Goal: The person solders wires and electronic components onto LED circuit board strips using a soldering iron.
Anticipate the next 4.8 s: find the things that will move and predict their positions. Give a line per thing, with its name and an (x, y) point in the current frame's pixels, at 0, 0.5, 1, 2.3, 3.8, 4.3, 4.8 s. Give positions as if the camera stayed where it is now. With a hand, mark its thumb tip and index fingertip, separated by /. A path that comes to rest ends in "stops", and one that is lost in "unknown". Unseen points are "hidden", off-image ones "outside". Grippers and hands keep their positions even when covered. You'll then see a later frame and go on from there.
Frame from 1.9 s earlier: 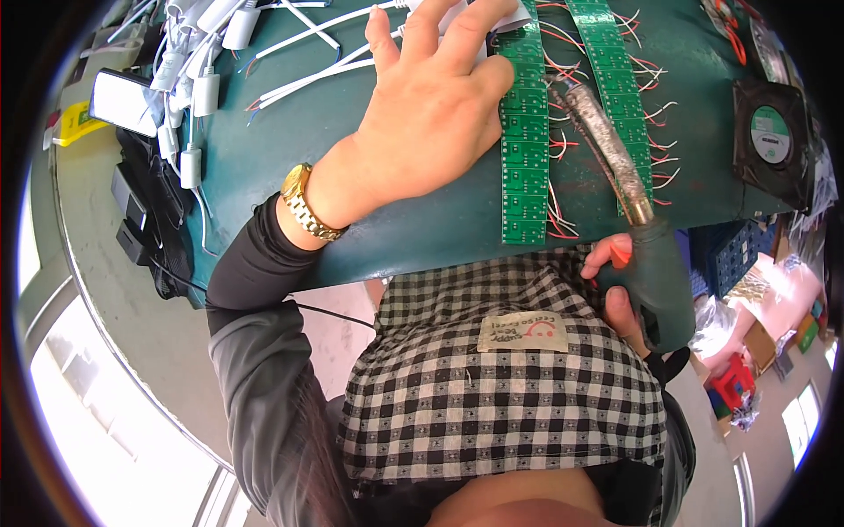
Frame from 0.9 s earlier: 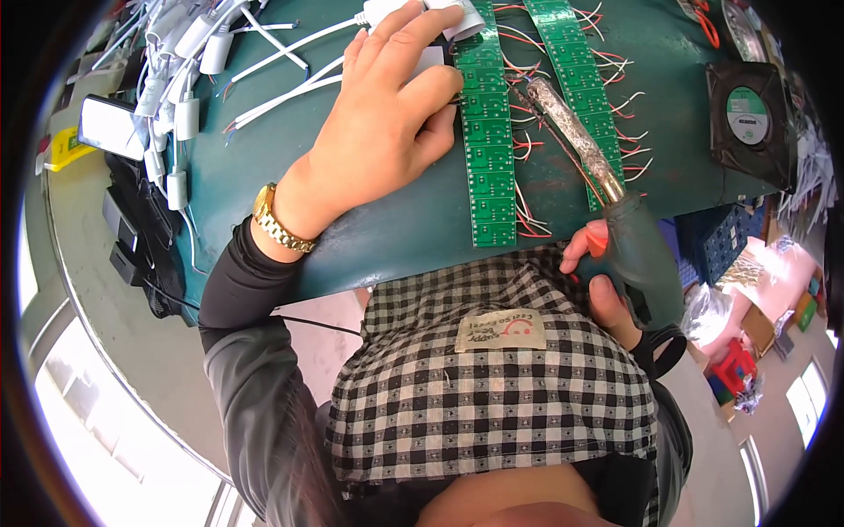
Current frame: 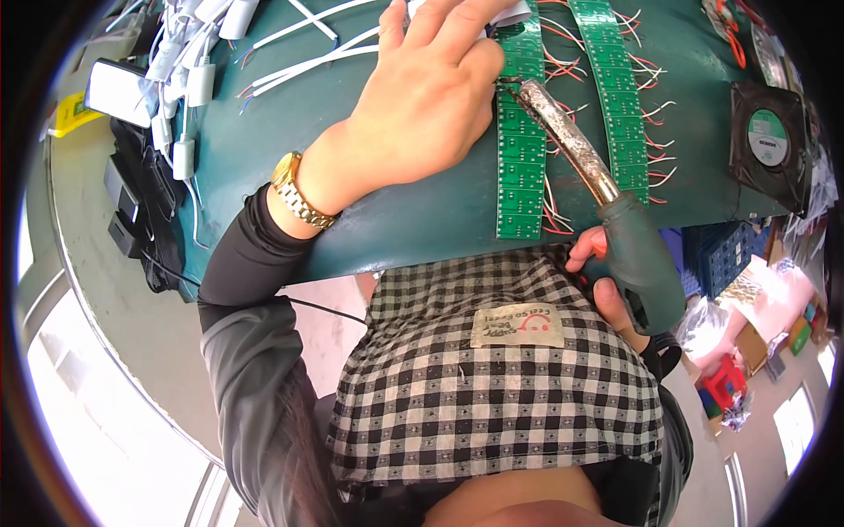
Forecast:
green soldering gun with orange trigger: (630, 231) (624, 229) (631, 236) (707, 220) (704, 215) (653, 249) (614, 248)
white lamp socket with cable: hidden hidden hidden (451, 63) (500, 44) stops
left hand: (468, 71)/(470, 54) (478, 56)/(477, 41) (473, 80)/(471, 55) (411, 71)/(430, 46) (462, 132)/(465, 124) (476, 105)/(475, 100) unknown
right hand: (601, 263)/(587, 232) (617, 253)/(596, 226) (586, 293)/(585, 217) (667, 272)/(663, 202) (666, 262)/(657, 200) (611, 304)/(606, 236) (585, 291)/(583, 252)

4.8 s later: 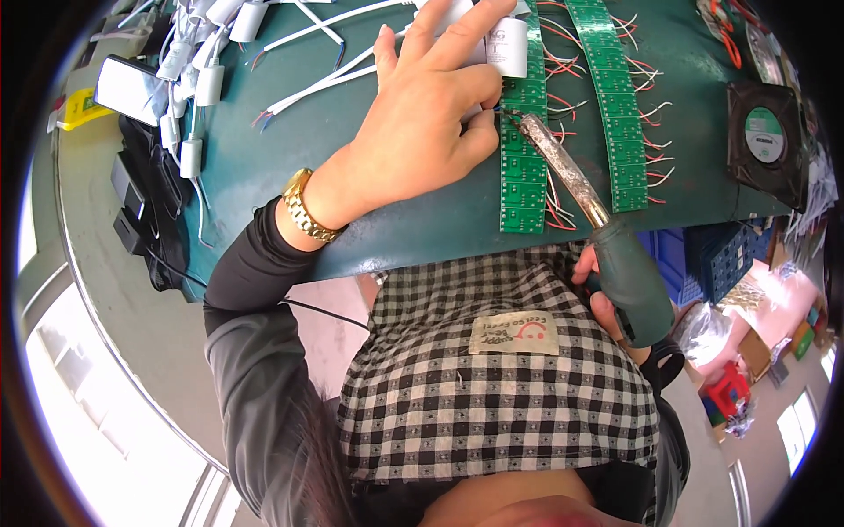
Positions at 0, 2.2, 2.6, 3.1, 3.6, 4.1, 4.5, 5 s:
green soldering gun with orange trigger: (620, 250) (634, 247) (651, 259) (707, 230) (730, 181) (735, 210) stops
white lamp socket with cable: hidden hidden hidden hidden hidden hidden outside (324, 104)
right hand: (591, 292)/(590, 255) (603, 297)/(601, 242) (603, 300)/(597, 261) (670, 278)/(660, 216) (711, 234)/(687, 171) (710, 252)/(695, 187) (707, 254)/(692, 188) (705, 261)/(693, 189)

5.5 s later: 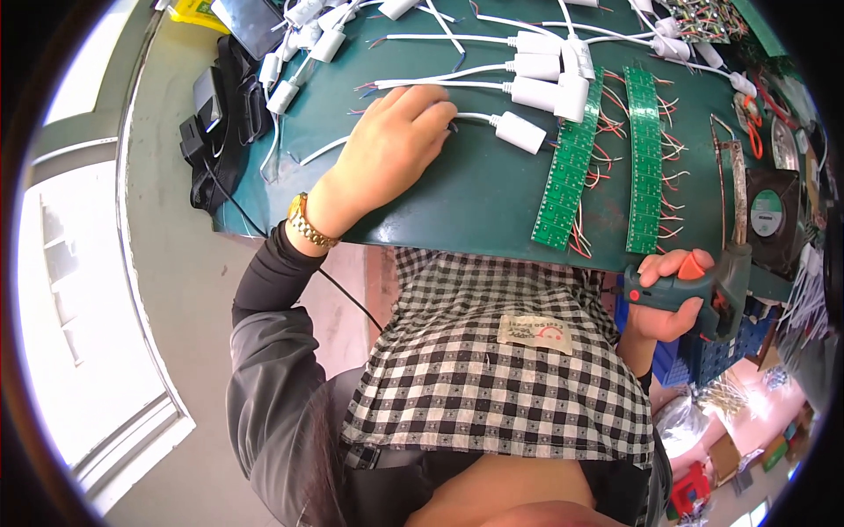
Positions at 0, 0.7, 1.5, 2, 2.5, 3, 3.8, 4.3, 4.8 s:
green soldering gun with orange trigger: (731, 270) (731, 273) (733, 270) (731, 272) (731, 273) (732, 272) (731, 271) (634, 297) (625, 309)
white lamp socket with cable: (446, 122) (476, 162) (516, 179) (509, 170) (502, 162) (516, 155) hidden hidden hidden
left hand: (435, 131)/(452, 111) (482, 177)/(495, 173) (517, 196)/(535, 156) (509, 198)/(525, 177) (508, 187)/(517, 175) (522, 170)/(539, 165) (535, 161)/(529, 160) (532, 157)/(534, 157) (534, 166)/(539, 161)
right hand: (700, 309)/(701, 248) (698, 311)/(699, 247) (698, 310)/(697, 247) (695, 310)/(696, 249) (694, 314)/(696, 248) (693, 313)/(695, 248) (686, 313)/(693, 252) (616, 325)/(612, 293) (596, 327)/(603, 305)

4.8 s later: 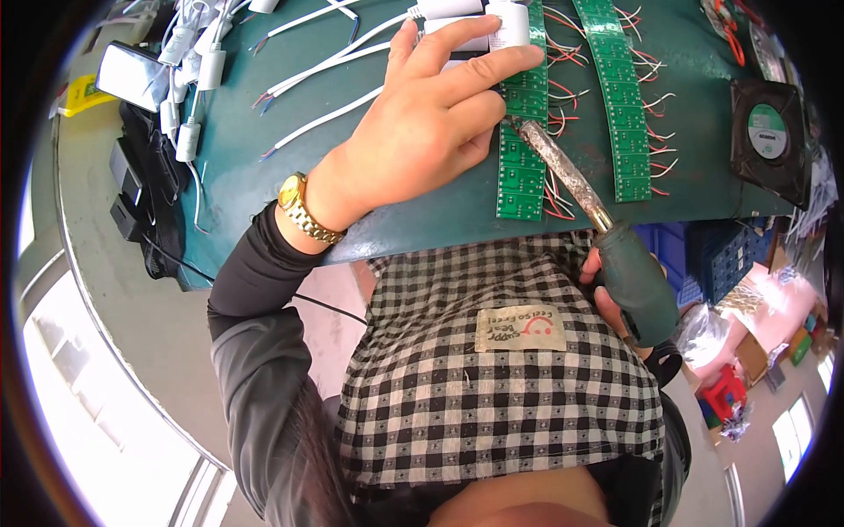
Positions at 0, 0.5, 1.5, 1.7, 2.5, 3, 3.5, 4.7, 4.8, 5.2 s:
green soldering gun with orange trigger: (624, 257) (648, 256) (633, 254) (635, 253) (651, 254) (663, 245) (682, 236) (701, 241) (701, 240) (688, 258)
white lamp socket with cable: hidden hidden hidden hidden hidden hidden (472, 100) (490, 87) stops
white lamp socket with cable: hidden hidden hidden hidden hidden hidden hidden (56, 163) (59, 216) (435, 169)
left hand: (478, 125)/(481, 119) (482, 131)/(488, 119) (480, 127)/(480, 123) (484, 125)/(479, 124) (482, 123)/(476, 128) (452, 135)/(480, 114) (411, 98)/(450, 71) unknown
right hand: (594, 284)/(597, 256) (608, 288)/(604, 263) (603, 290)/(594, 269) (600, 294)/(592, 271) (605, 286)/(603, 241) (616, 282)/(624, 223) (639, 269)/(644, 214) (658, 275)/(666, 218) (658, 275)/(666, 219) (639, 288)/(652, 234)

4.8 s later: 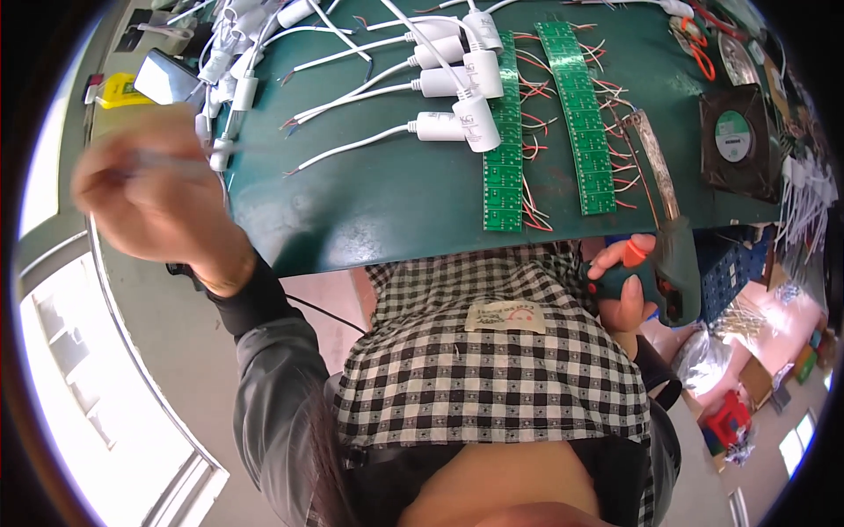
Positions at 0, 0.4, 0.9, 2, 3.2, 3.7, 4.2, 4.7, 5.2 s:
green soldering gun with orange trigger: (674, 246) (660, 262) (639, 265) (624, 277) (616, 291) (642, 276) (616, 273) (613, 283) (597, 289)
white lamp socket with cable: (139, 163) (436, 189) (436, 178) (447, 164) hidden hidden hidden hidden hidden
left hand: (176, 157)/(140, 117) (446, 214)/(452, 174) (439, 195)/(460, 183) (456, 165)/(459, 161) (467, 171)/(466, 157) (470, 168)/(473, 156) (472, 169)/(474, 155) (475, 169)/(477, 150) (477, 158)/(479, 141)
right hand: (634, 281)/(640, 231) (616, 292)/(626, 244) (592, 300)/(600, 250) (587, 311)/(583, 269) (584, 288)/(576, 293) (597, 310)/(596, 274) (586, 312)/(581, 283) (580, 308)/(582, 282) (570, 298)/(580, 280)

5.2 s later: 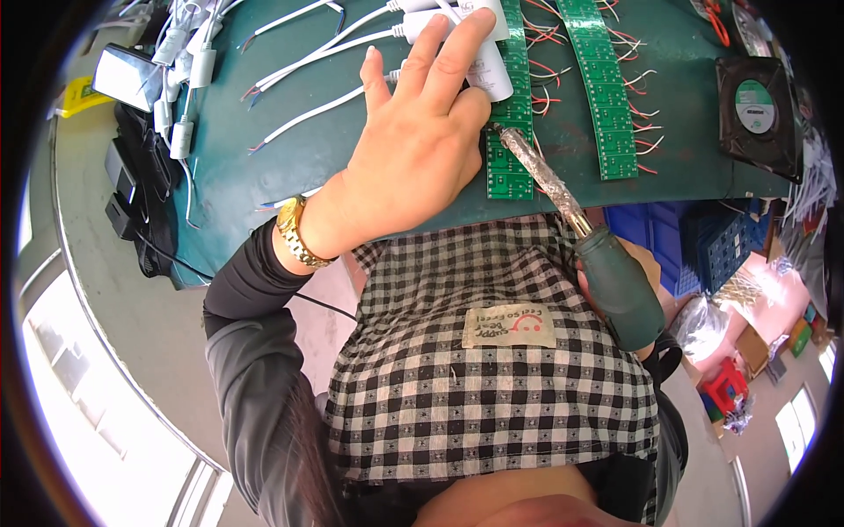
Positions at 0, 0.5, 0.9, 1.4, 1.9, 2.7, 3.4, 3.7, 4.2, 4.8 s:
green soldering gun with orange trigger: (607, 261) (625, 270) (679, 227) (714, 168) (696, 189) (665, 223) (655, 232) (673, 222) (723, 182) (720, 154)
left hand: (465, 115)/(466, 94) (460, 126)/(463, 113) (462, 121)/(464, 113) (457, 122)/(459, 114) (456, 129)/(458, 117) (458, 137)/(451, 130) (464, 134)/(454, 126) (463, 134)/(453, 126) (465, 131)/(455, 123) (407, 162)/(415, 117)
right hand: (577, 271)/(589, 251) (582, 273)/(588, 264) (621, 261)/(629, 208) (693, 214)/(658, 151) unknown

